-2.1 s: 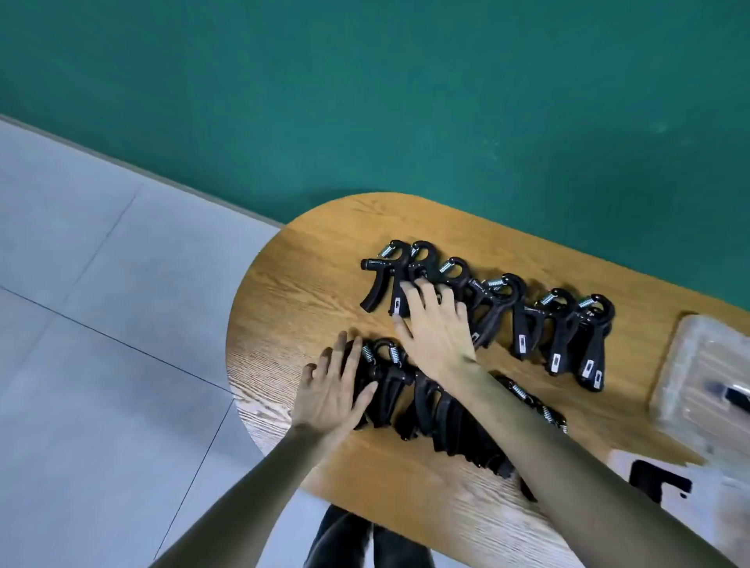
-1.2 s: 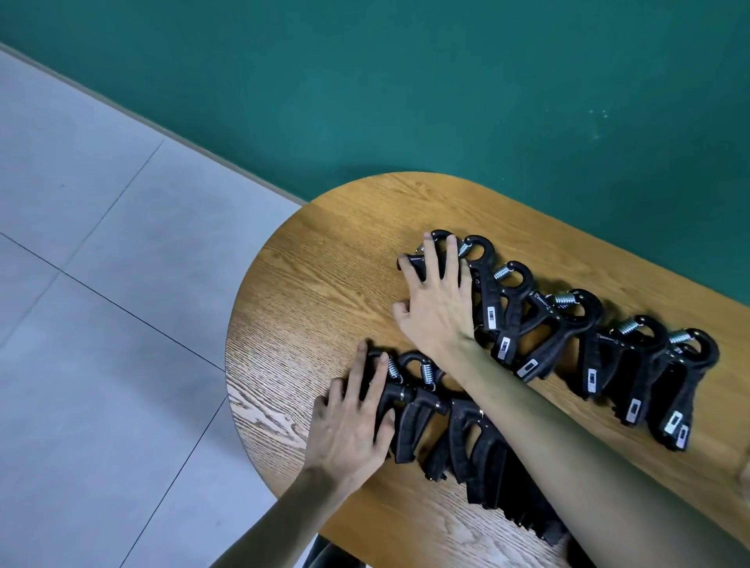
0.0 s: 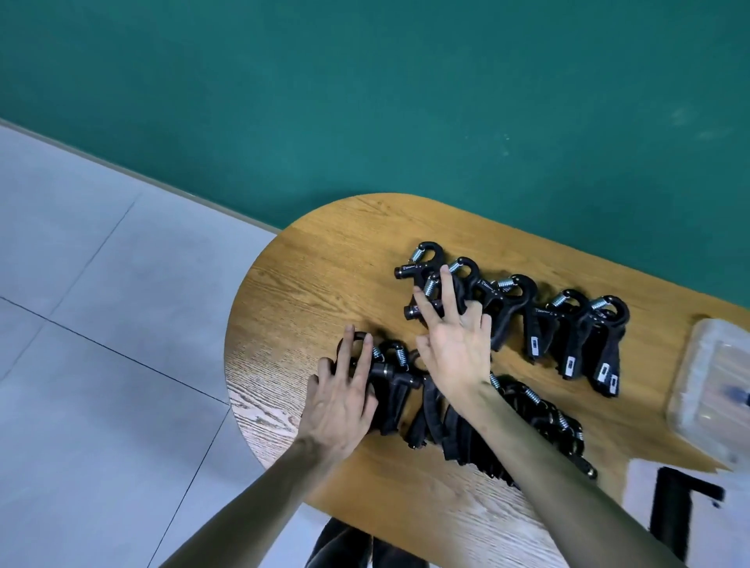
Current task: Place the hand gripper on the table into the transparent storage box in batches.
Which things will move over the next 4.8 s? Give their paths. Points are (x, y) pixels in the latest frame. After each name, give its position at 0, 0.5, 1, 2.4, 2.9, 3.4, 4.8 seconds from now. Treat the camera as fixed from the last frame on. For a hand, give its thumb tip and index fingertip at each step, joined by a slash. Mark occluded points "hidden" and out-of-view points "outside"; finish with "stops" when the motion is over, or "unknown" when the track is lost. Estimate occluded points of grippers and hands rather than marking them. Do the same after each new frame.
black hand gripper: (439, 312) (615, 401) outside outside outside (742, 557) outside
black hand gripper: (355, 372) (463, 370) outside outside (702, 531) (699, 532) outside
left hand: (370, 386)/(363, 332) (475, 398)/(487, 317) outside outside (714, 552)/(718, 494) (717, 550)/(711, 495) (607, 516)/(574, 429)
right hand: (430, 335)/(425, 289) (576, 445)/(590, 371) outside outside outside outside (662, 519)/(656, 440)

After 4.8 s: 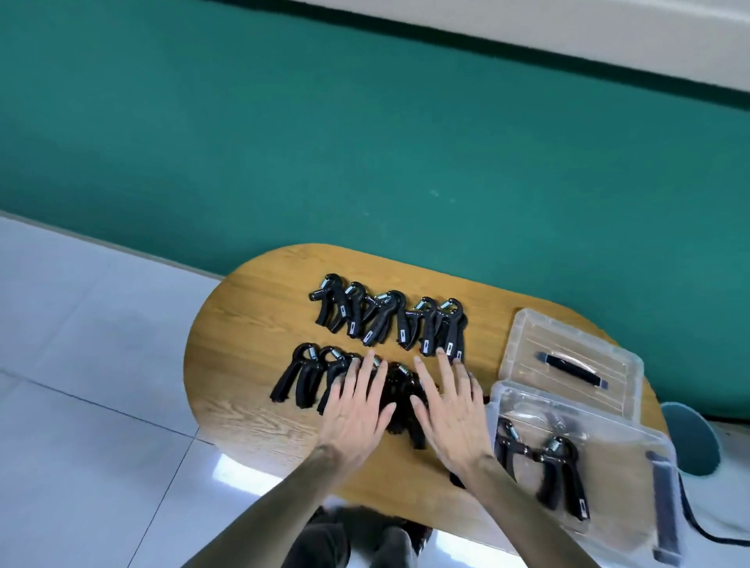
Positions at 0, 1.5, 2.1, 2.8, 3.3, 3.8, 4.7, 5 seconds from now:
black hand gripper: (329, 297) (334, 295) (334, 296) (350, 318) (391, 341) (483, 376) (601, 469) (583, 467)
black hand gripper: (299, 370) (303, 368) (301, 367) (290, 354) (320, 350) (413, 370) (548, 449) (536, 446)
left hand: (393, 399)/(379, 357) (320, 375)/(300, 347) (312, 373)/(300, 346) (302, 362)/(295, 329) (334, 360)/(325, 320) (421, 383)/(415, 339) (545, 475)/(548, 422) (538, 460)/(534, 419)
right hand: (417, 394)/(424, 359) (317, 315)/(320, 286) (327, 316)/(317, 285) (340, 334)/(333, 299) (379, 364)/(377, 320) (468, 396)/(475, 350) (586, 496)/(598, 448) (572, 486)/(583, 443)

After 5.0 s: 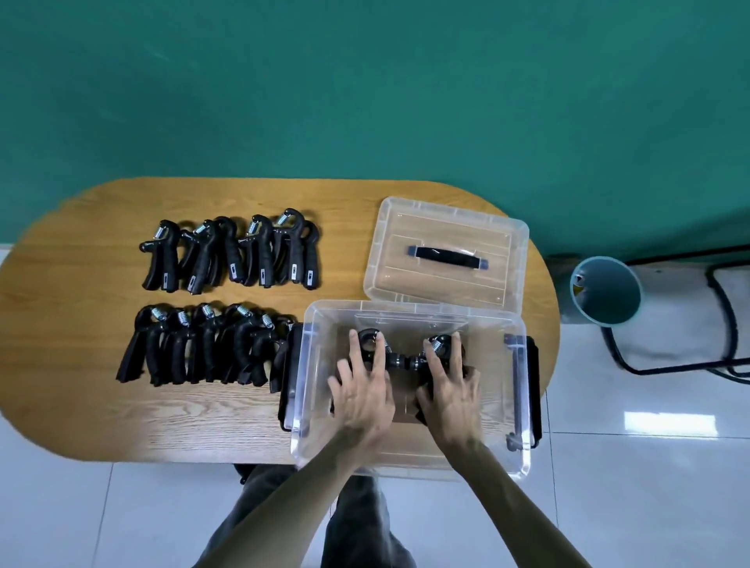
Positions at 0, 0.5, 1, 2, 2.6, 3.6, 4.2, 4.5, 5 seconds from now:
black hand gripper: (370, 363) (371, 360) (372, 361) hidden (294, 392) stops
left hand: (382, 375)/(374, 331) (384, 369)/(378, 331) (387, 369)/(379, 330) (332, 370)/(317, 327) (100, 388)/(70, 345) (129, 351)/(103, 325) (151, 337)/(125, 311) stops
right hand: (425, 392)/(431, 342) (424, 381)/(427, 340) (431, 391)/(426, 339) (361, 358)/(363, 311) (136, 374)/(150, 327) (137, 316)/(142, 285) (135, 270)/(141, 239) (139, 273)/(143, 239) (159, 278)/(143, 253)

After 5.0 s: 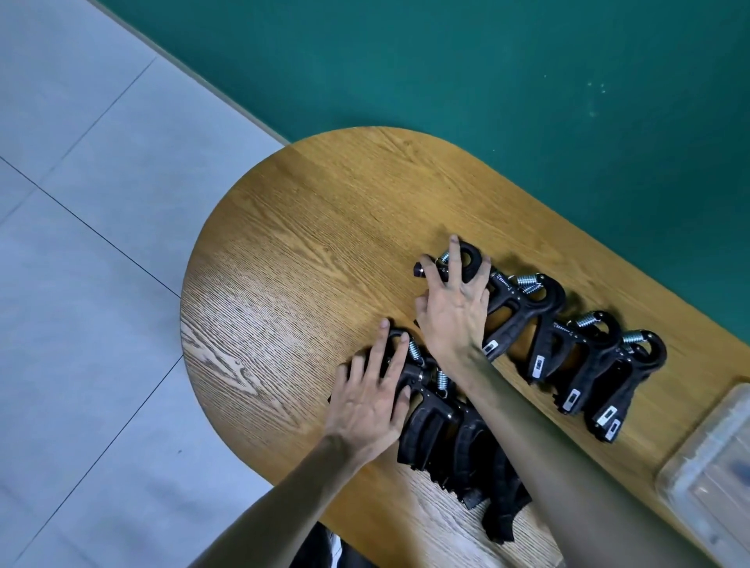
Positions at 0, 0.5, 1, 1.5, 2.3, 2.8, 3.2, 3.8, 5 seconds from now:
black hand gripper: (455, 275) (447, 288) (457, 334) (522, 492) outside outside outside outside hidden
black hand gripper: (393, 369) (385, 369) (355, 383) (360, 473) outside outside outside outside hidden
left hand: (407, 386)/(397, 332) (397, 389)/(391, 333) (374, 405)/(365, 346) (389, 498)/(386, 430) outside outside outside outside outside
right hand: (430, 302)/(429, 259) (434, 313)/(423, 269) (436, 359)/(433, 311) (486, 537)/(506, 464) outside outside outside outside outside

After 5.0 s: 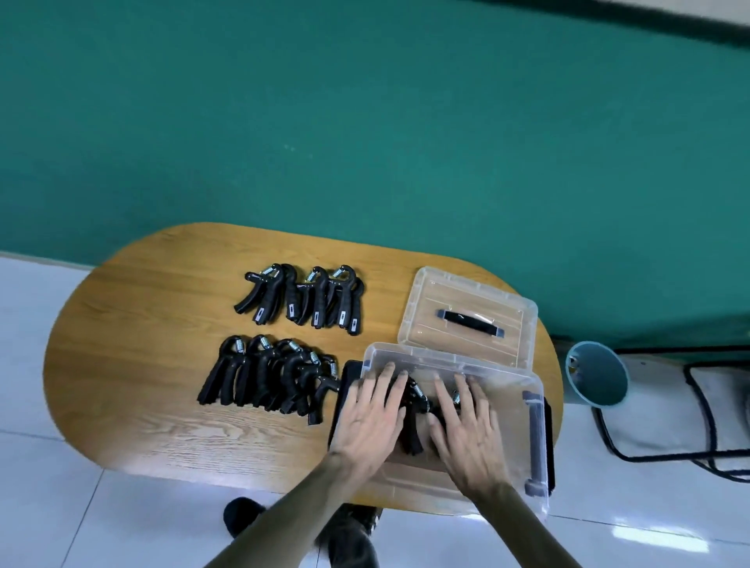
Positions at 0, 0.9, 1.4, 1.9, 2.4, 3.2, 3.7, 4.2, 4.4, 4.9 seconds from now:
black hand gripper: (265, 290) (265, 290) (265, 290) (265, 290) (270, 287) (268, 292) (269, 304) (268, 324) (271, 338) (307, 376)
black hand gripper: (224, 365) (224, 365) (224, 365) (224, 365) (229, 359) (232, 363) (231, 361) (212, 375) (199, 378) (214, 382)
left hand: (400, 413)/(396, 377) (210, 398)/(196, 361) (230, 381)/(216, 351) (243, 367)/(223, 340) (243, 368)/(226, 338) (242, 377)/(228, 342) (244, 378)/(235, 337) (225, 394)/(225, 351) (212, 398)/(212, 352) (238, 400)/(234, 354)
right hand: (435, 416)/(442, 375) (237, 375)/(256, 352) (249, 351)/(263, 335) (241, 308)/(254, 287) (246, 309)/(252, 279) (265, 308)/(252, 284) (264, 321)/(253, 294) (262, 342)/(250, 311) (262, 365)/(249, 328) (295, 408)/(288, 362)

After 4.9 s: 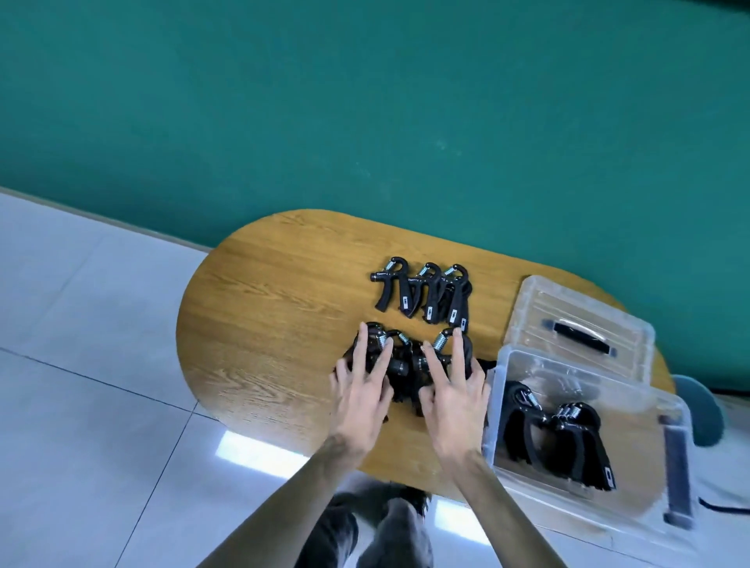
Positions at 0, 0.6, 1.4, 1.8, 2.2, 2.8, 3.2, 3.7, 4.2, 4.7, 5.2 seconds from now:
black hand gripper: (449, 363) (609, 420) (587, 429) (580, 431) (583, 429) (581, 428) (580, 427) (580, 427) (580, 427) hidden hidden
black hand gripper: (369, 357) (533, 397) (533, 409) (529, 405) (530, 403) (524, 403) (520, 403) (513, 402) hidden hidden hidden
left hand: (383, 378)/(386, 333) (542, 420)/(553, 371) (538, 425)/(539, 388) (531, 422)/(533, 383) (537, 416)/(531, 381) (549, 417)/(540, 378) (454, 392)/(439, 354) (377, 388)/(362, 352) (373, 360)/(358, 332) (372, 359)/(365, 330) (370, 372)/(366, 326)
right hand: (435, 393)/(430, 348) (588, 449)/(599, 399) (586, 442)/(582, 405) (583, 447)/(578, 406) (576, 430)/(578, 405) (564, 412)/(567, 378) (479, 382)/(483, 348) (409, 369)/(414, 345) (387, 321)/(389, 303) (370, 292)/(376, 268) (382, 291)/(373, 268)

